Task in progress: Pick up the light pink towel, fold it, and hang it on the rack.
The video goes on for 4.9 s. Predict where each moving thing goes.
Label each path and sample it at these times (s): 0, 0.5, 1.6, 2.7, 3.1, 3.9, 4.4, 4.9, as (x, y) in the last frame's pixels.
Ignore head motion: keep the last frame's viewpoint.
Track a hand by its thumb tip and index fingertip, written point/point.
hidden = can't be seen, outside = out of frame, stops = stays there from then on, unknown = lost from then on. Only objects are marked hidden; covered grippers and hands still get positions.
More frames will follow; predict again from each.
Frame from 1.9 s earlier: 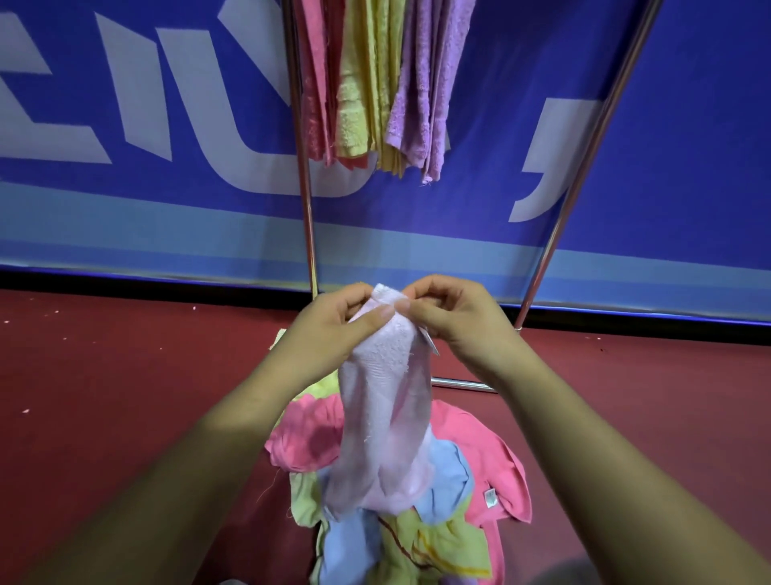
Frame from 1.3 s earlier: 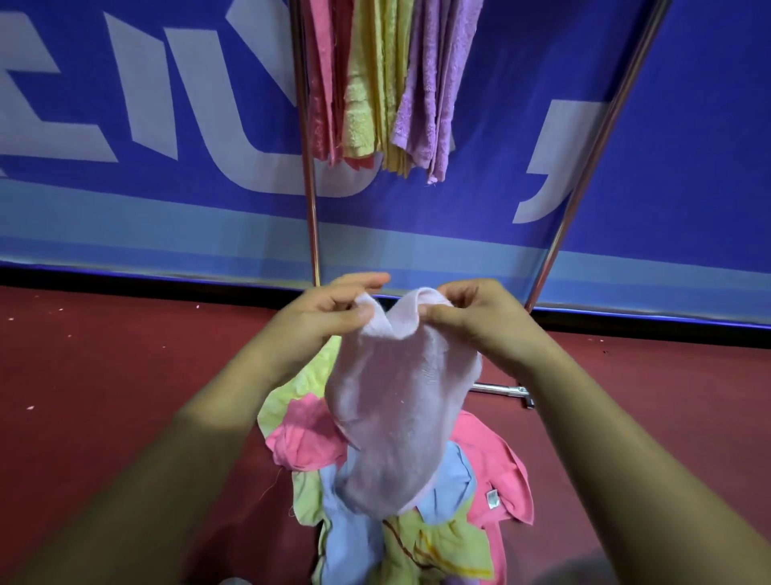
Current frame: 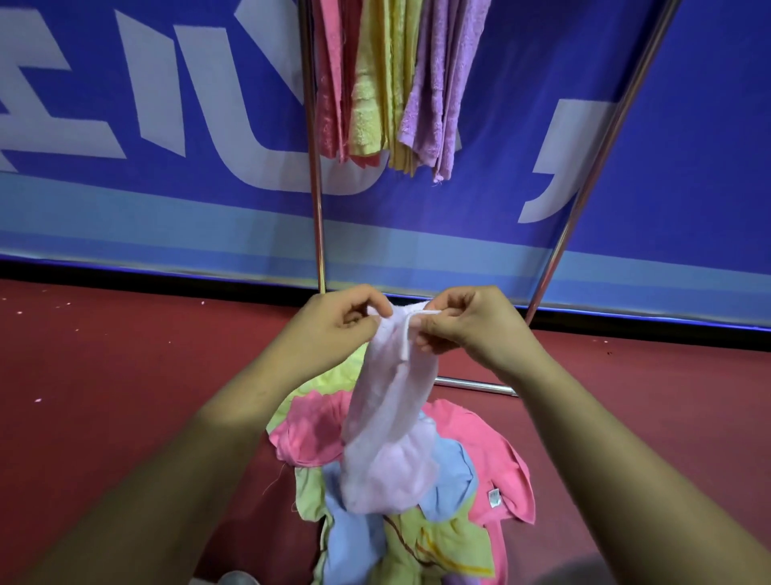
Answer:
light pink towel: (389, 410) (383, 404) (406, 353) (432, 363) (407, 377) (402, 387) stops
left hand: (382, 321)/(391, 316) (386, 311)/(383, 312) (342, 233)/(352, 195) (406, 283)/(415, 285) (431, 275)/(421, 280) (422, 267)/(420, 266) (414, 252)/(410, 251) (411, 259)/(411, 262)
right hand: (412, 322)/(423, 326) (414, 334)/(428, 337) (486, 241)/(495, 241) (492, 227)/(497, 233) (446, 246)/(454, 247) (431, 254)/(432, 246) (416, 266)/(418, 254) (415, 270)/(416, 264)

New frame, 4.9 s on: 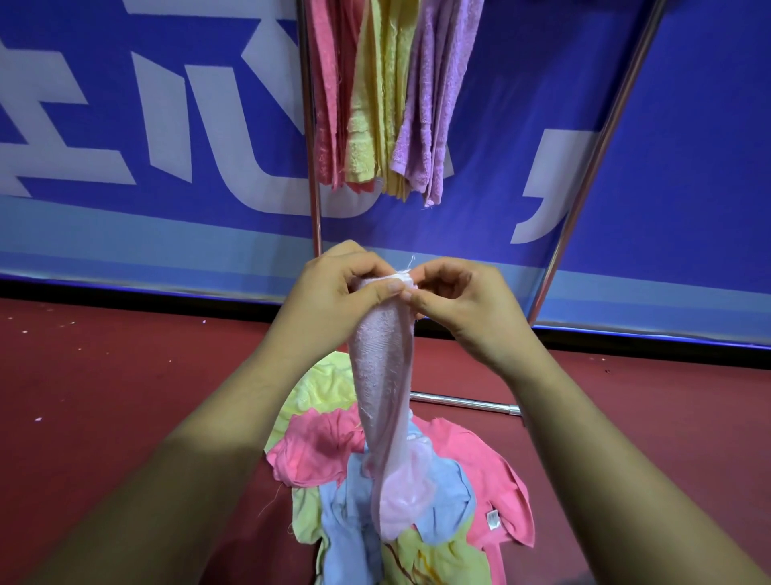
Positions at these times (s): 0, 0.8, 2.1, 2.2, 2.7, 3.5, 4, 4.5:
light pink towel: (387, 404) (388, 381) (391, 359) (396, 352) (402, 332) (386, 338) (397, 336) (392, 343)
left hand: (400, 282)/(400, 285) (386, 268)/(373, 260) (401, 264)/(399, 258) (403, 267)/(403, 259) (412, 314)/(407, 308) (372, 241)/(384, 241) (397, 288)/(398, 270) (378, 255)/(393, 284)
right hand: (403, 292)/(405, 287) (425, 259)/(430, 260) (406, 288)/(395, 279) (411, 280)/(401, 269) (451, 224)/(434, 222) (406, 274)/(395, 283) (429, 254)/(414, 275) (416, 285)/(400, 285)

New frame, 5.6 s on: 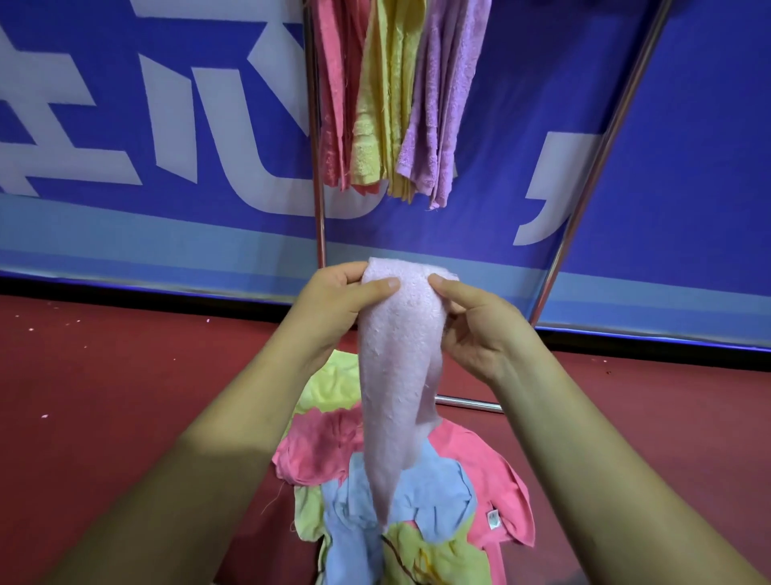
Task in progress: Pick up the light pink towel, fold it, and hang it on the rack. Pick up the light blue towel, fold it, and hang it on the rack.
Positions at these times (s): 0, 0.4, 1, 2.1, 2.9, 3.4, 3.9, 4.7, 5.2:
light pink towel: (402, 344) (434, 272) (558, 23) (530, 2) (547, 13) (547, 29) (487, 130) stops
light blue towel: (424, 487) (424, 487) (424, 487) (424, 487) (424, 487) (424, 487) (424, 487) (424, 487) (390, 397)
left hand: (396, 284)/(401, 281) (445, 235)/(459, 236) (497, 77)/(478, 108) outside outside (520, 18)/outside (428, 227)/(430, 224) (368, 417)/(369, 416) (371, 472)/(367, 470)
right hand: (425, 283)/(419, 284) (493, 230)/(480, 231) (541, 31)/(534, 55) outside (548, 9)/outside outside/(548, 22) (508, 209)/(521, 220) (419, 433)/(428, 432) (422, 464)/(420, 456)

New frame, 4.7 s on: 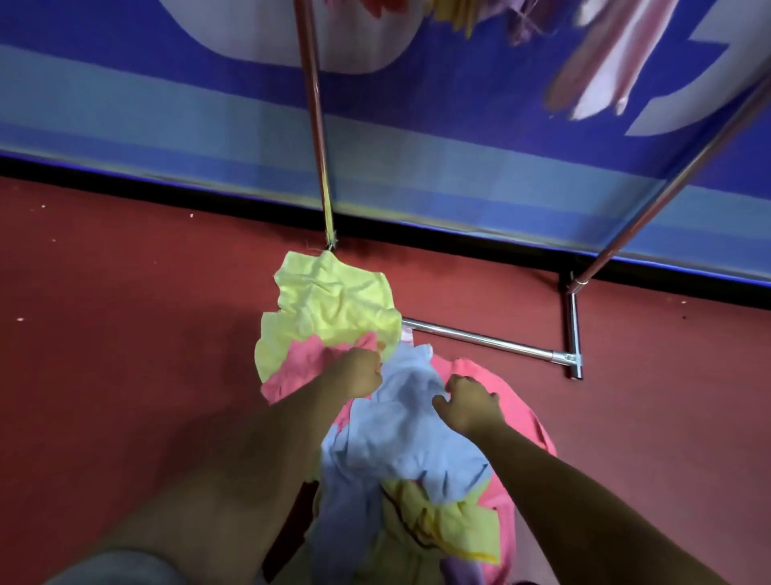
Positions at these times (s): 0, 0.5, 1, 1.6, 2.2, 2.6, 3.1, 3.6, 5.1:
light blue towel: (406, 422) (403, 407) (429, 512) hidden hidden hidden hidden hidden hidden
left hand: (375, 370)/(375, 375) (375, 425)/(371, 423) (391, 280)/(390, 290) (310, 366)/(327, 319) (347, 404)/(317, 416) (310, 382)/(286, 394) (266, 431)/(250, 424) (283, 344)/(277, 290) (241, 310)/(229, 319)
right hand: (438, 398)/(448, 394) (437, 425)/(435, 412) (465, 339)/(478, 348) (457, 408)/(474, 415) (370, 387)/(379, 414) (479, 322)/(489, 354) (575, 282)/(563, 317) (554, 285)/(543, 301) (492, 327)/(490, 334)

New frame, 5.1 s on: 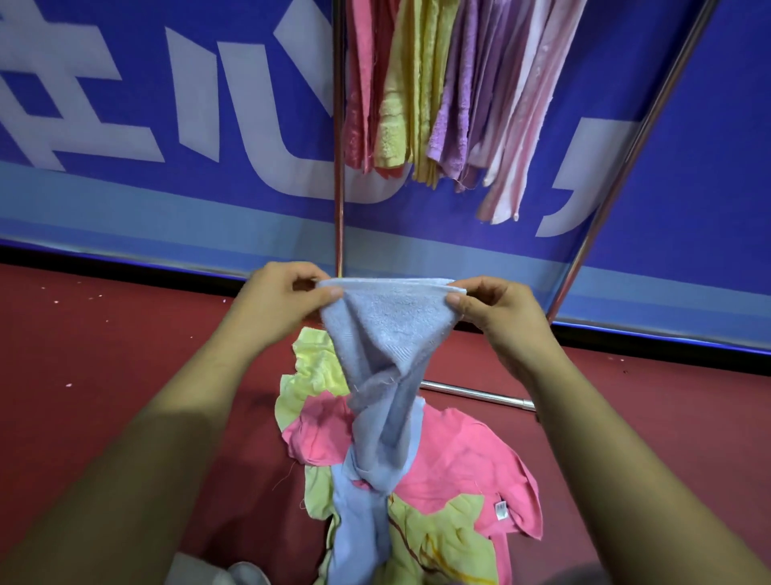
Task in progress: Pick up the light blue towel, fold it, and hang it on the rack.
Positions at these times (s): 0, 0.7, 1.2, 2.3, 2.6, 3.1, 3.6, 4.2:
light blue towel: (388, 368) (397, 337) (422, 308) (505, 317) (509, 336) (504, 338) (470, 324) (459, 330)
left hand: (339, 293)/(333, 298) (329, 217)/(331, 214) outside outside outside outside outside outside
right hand: (448, 299)/(447, 299) (465, 221)/(469, 235) (608, 24)/(626, 31) outside outside (632, 19)/(611, 22) outside outside/(541, 17)

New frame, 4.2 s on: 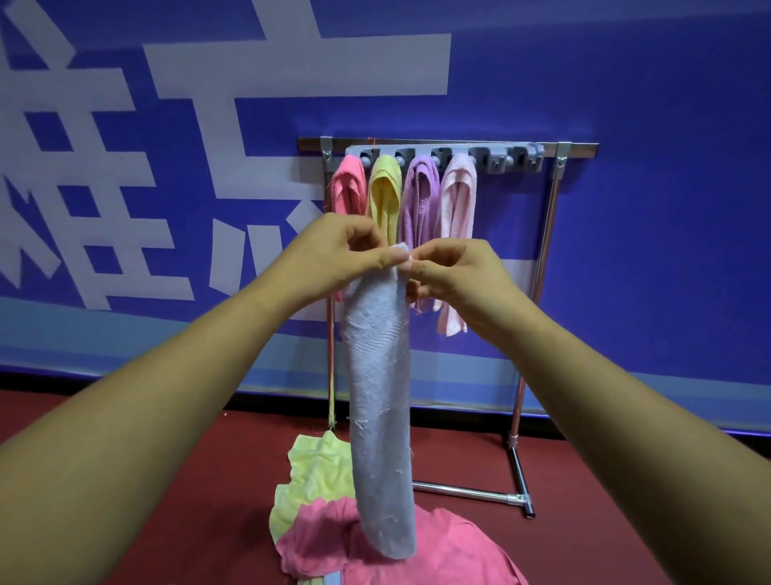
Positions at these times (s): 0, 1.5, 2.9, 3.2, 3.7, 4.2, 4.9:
light blue towel: (381, 404) (381, 399) (384, 401) (389, 396) (399, 424) (390, 400) (395, 434)
left hand: (408, 253)/(391, 262) (385, 266)/(385, 262) (366, 279)/(367, 275) (369, 279)/(394, 290) (391, 336)/(396, 323) (371, 302)/(376, 305) (393, 334)/(396, 329)
right hand: (399, 266)/(404, 274) (413, 268)/(433, 270) (399, 330)/(399, 338) (409, 293)/(411, 300) (422, 294)/(420, 313) (409, 339)/(403, 342) (416, 333)/(408, 347)

